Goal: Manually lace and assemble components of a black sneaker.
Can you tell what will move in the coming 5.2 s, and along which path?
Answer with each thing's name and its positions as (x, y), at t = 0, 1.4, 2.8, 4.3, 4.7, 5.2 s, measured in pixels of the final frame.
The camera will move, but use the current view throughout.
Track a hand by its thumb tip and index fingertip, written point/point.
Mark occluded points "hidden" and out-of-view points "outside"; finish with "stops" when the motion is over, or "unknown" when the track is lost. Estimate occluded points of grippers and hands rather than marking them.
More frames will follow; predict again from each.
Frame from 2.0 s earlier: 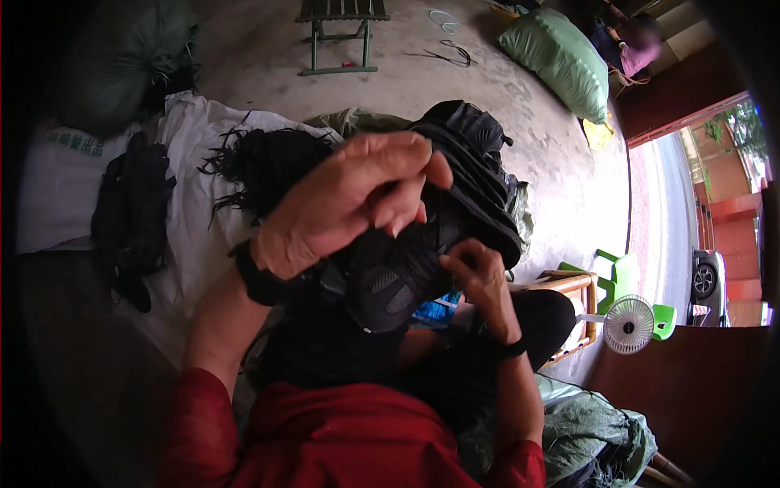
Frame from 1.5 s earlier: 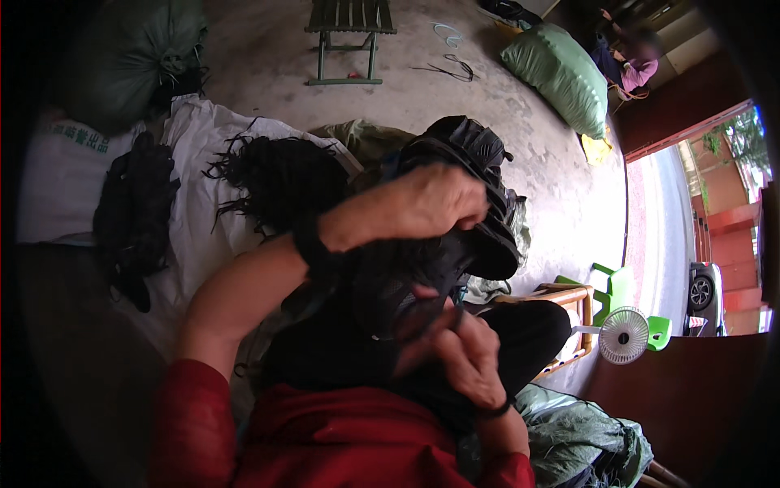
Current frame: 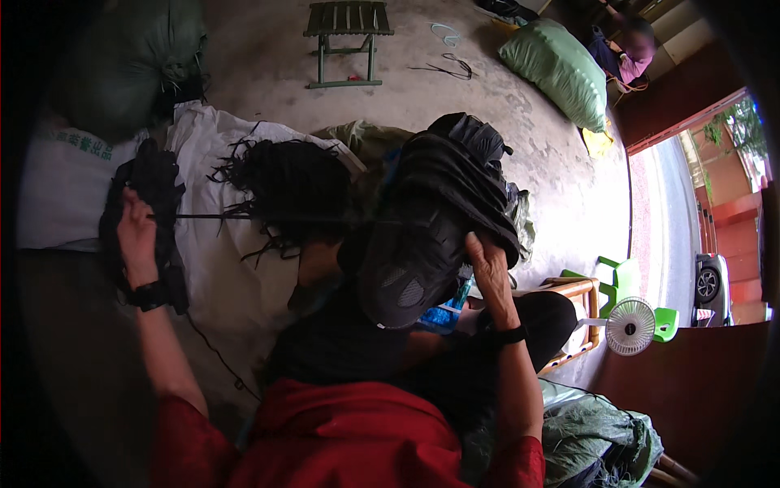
black shoelace: (305, 220) (439, 251) (438, 252) (450, 259) (447, 261) (443, 257)
left hand: (129, 201)/(131, 189) (426, 244)/(431, 245) (435, 240)/(447, 224) (376, 196)/(381, 192) (271, 128)/(279, 124) (315, 159)/(317, 142)
right hand: (469, 236)/(470, 226) (464, 240)/(457, 224) (445, 262)/(458, 264) (572, 331)/(559, 325) (595, 386)/(595, 375) (529, 336)/(527, 329)

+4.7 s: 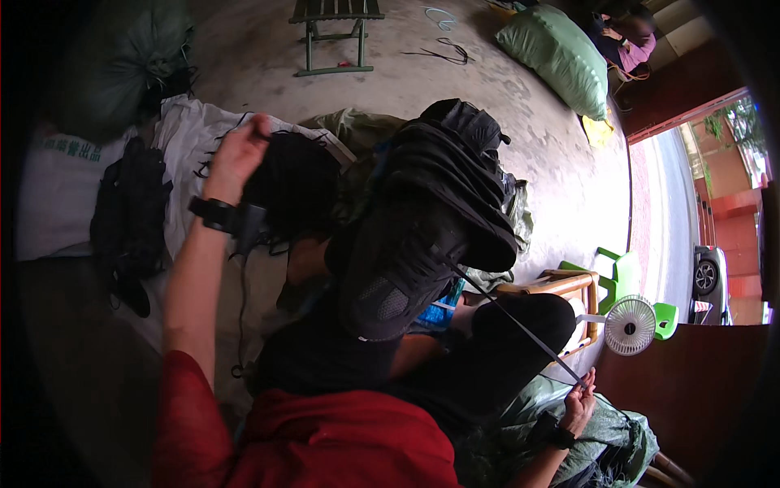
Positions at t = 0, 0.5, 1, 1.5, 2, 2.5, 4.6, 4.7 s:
black mesh sneaker upper: (402, 268) (404, 269) (408, 275) (409, 274) (406, 277) (407, 275) (414, 282) (415, 281)
left hand: (251, 122)/(259, 117) (294, 154)/(297, 135) (421, 235)/(414, 230) (409, 231)/(413, 225) (405, 231)/(412, 224) (410, 234)/(413, 227) (412, 244)/(407, 240) (412, 240)/(405, 238)
right hand: (593, 383)/(592, 372) (525, 340)/(523, 333) (456, 273)/(454, 276) (465, 274)/(466, 273) (445, 288)/(448, 283) (455, 268)/(459, 269) (464, 268)/(469, 281) (463, 269)/(469, 280)

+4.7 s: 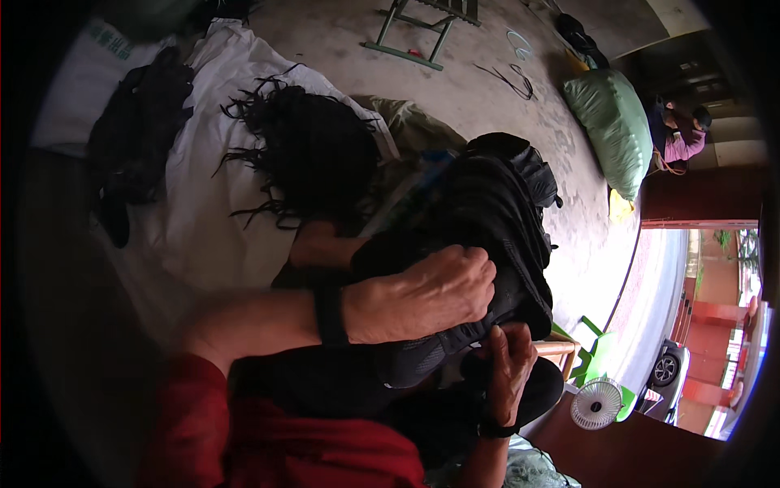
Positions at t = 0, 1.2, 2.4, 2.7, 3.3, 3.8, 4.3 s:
black mesh sneaker upper: (448, 327) (438, 316) (427, 310) (436, 316) (437, 316) (440, 317) (440, 310)
black shoelace: (487, 315) (486, 299) (486, 312) (490, 314) (510, 324) (525, 337) (486, 326)
left hand: (466, 290)/(461, 286) (461, 287)/(457, 278) (479, 310)/(497, 310) (478, 309)/(494, 311) (479, 334)/(481, 323) (480, 338)/(522, 310) (455, 268)/(472, 252)
right hand: (495, 327)/(495, 337) (485, 329)/(505, 311) (477, 327)/(468, 329) (488, 322)/(493, 305) (552, 328)/(547, 321) (642, 430)/(638, 430) (510, 370)/(514, 350)

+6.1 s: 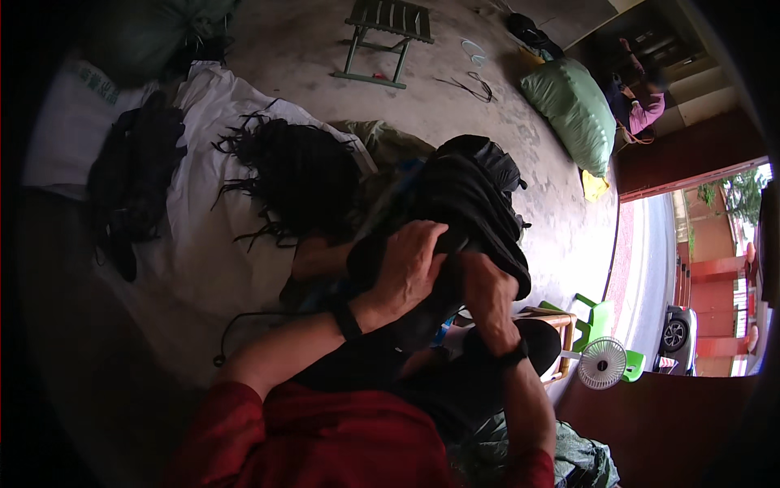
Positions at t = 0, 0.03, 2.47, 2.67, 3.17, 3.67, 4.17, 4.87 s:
black shoelace: (451, 259) (457, 259) (546, 285) (479, 265) (445, 261) (456, 263) (459, 266) (454, 261)
left hand: (436, 254)/(443, 227) (437, 257)/(446, 223) (491, 267)/(502, 258) (385, 119)/(390, 123) (297, 91)/(305, 93) (445, 236)/(444, 228) (444, 243)/(452, 237) (439, 228)/(438, 226)

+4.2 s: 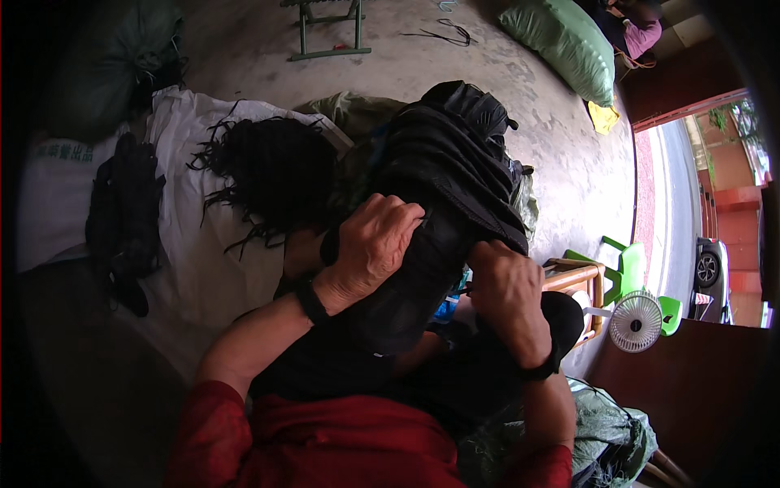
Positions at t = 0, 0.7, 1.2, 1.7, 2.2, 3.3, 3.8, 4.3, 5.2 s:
black mesh sneaker upper: (412, 278) (409, 272) (413, 271) (406, 267) (389, 269) (390, 271) (385, 273) (394, 268) (382, 276)
black shoelace: (439, 242) (434, 236) (439, 236) (439, 221) (423, 236) (455, 256) (544, 246) (536, 250) (409, 217)
left hand: (414, 217)/(419, 210) (407, 200)/(404, 199) (413, 206)/(410, 205) (418, 206)/(418, 204) (401, 219)/(407, 209) (434, 253)/(442, 253) (444, 266)/(465, 258) (400, 211)/(424, 193) (395, 216)/(405, 202)
right hand: (476, 268)/(470, 252) (470, 262)/(471, 266) (472, 261)/(472, 266) (468, 249)/(477, 225) (450, 287)/(456, 271) (468, 243)/(462, 243) (681, 243)/(668, 233) (655, 298)/(647, 288) (421, 223)/(420, 213)

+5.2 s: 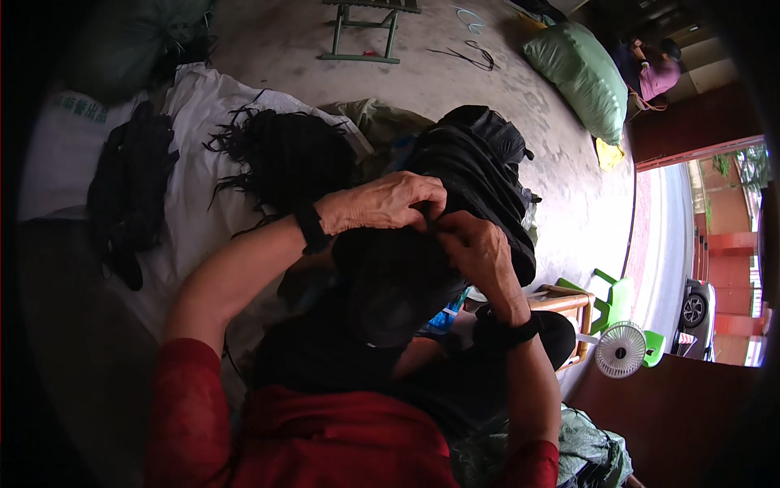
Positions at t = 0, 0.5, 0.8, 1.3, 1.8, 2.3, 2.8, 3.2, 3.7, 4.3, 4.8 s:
black mesh sneaker upper: (400, 281) (402, 277) (414, 275) (412, 275) (418, 277) stops
black shoelace: (433, 229) (428, 224) (482, 236) (539, 286) (527, 323) (480, 259) (446, 235) (419, 218) (454, 250) stops
left hand: (419, 227)/(431, 214) (420, 228)/(428, 210) (433, 234)/(456, 217) (450, 222)/(462, 209) (473, 270)/(477, 266) (408, 144)/(418, 155) (331, 69)/(340, 72) (273, 71)/(287, 73) (441, 226)/(441, 220) (435, 213)/(438, 208) (432, 219)/(431, 219)
right hand: (443, 236)/(442, 227) (443, 231)/(442, 228) (538, 259)/(535, 247) (655, 337)/(651, 331) (667, 421)/(666, 399) (611, 399)/(607, 392) (537, 368)/(538, 363) (485, 285)/(484, 278) (482, 269)/(476, 273) stops

